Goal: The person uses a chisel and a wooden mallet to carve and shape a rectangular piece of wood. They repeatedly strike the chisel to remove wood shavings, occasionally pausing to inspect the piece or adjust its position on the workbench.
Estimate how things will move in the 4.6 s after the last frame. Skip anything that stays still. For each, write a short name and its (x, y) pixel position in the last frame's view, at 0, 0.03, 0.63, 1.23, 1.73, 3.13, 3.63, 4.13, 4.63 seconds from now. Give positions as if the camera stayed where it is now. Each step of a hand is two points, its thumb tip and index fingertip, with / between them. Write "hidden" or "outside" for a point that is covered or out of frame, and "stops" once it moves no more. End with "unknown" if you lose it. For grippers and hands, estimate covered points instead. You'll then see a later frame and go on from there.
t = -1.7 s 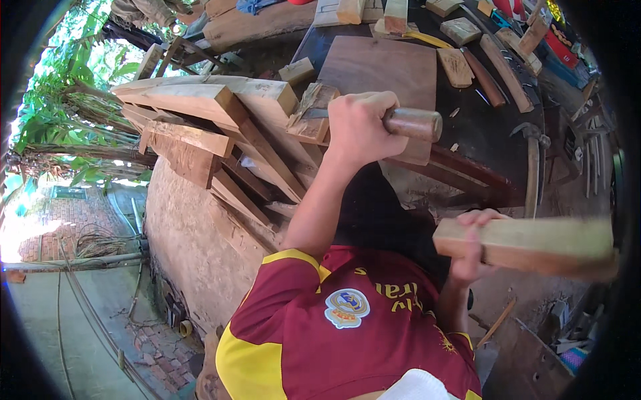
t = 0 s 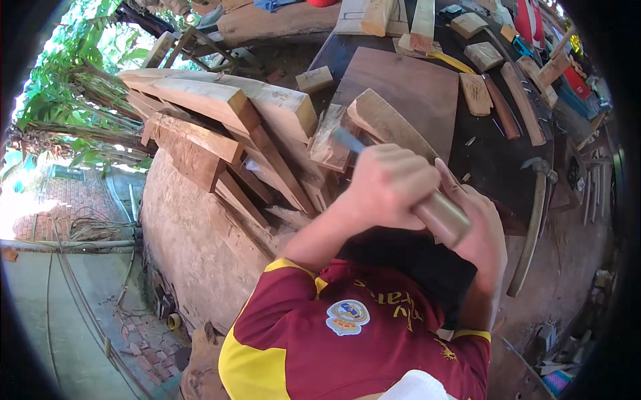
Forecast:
wooden-handled chisel: (406, 188) (408, 186) (411, 166) (405, 173) (418, 203) (412, 124) (415, 103) (404, 102) (414, 105)
long wooden mallet stick: (403, 135) (402, 134) (427, 126) (451, 166) (452, 168) (461, 187) (523, 181) (532, 146) (554, 213)
left hand: (425, 199)/(421, 182) (429, 204)/(425, 186) (434, 179)/(423, 162) (431, 192)/(422, 175) (437, 226)/(430, 206) (429, 129)/(417, 114) (427, 109)/(410, 97) (428, 106)/(409, 95) (435, 110)/(422, 99)
right hand: (444, 216)/(439, 158) (443, 216)/(439, 158) (439, 214)/(457, 158) (438, 238)/(467, 189) (440, 239)/(468, 194) (443, 245)/(474, 200) (487, 235)/(516, 196) (501, 219)/(543, 178) (504, 241)/(541, 211)

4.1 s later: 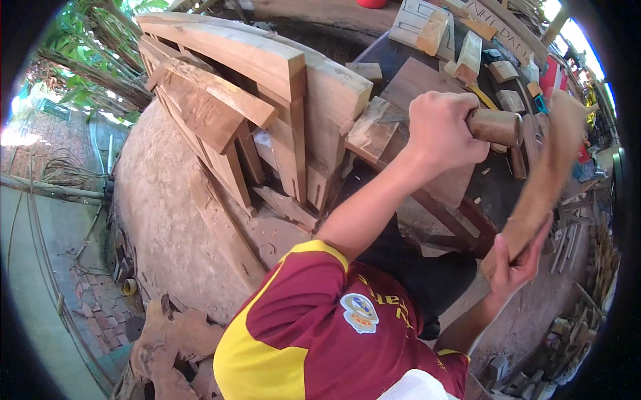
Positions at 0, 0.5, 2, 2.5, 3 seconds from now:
wooden-handled chisel: (459, 123) (461, 128) (451, 134) (461, 146) (456, 144)
long wooden mallet stick: (541, 190) (547, 247) (515, 182) (550, 268) (550, 273)
left hand: (477, 133)/(465, 119) (477, 138)/(470, 126) (465, 149)/(459, 133) (475, 159)/(471, 143) (471, 158)/(467, 141)
right hand: (505, 243)/(542, 218) (503, 262)/(536, 243) (477, 244)/(518, 222) (511, 271)/(547, 248) (514, 267)/(549, 250)

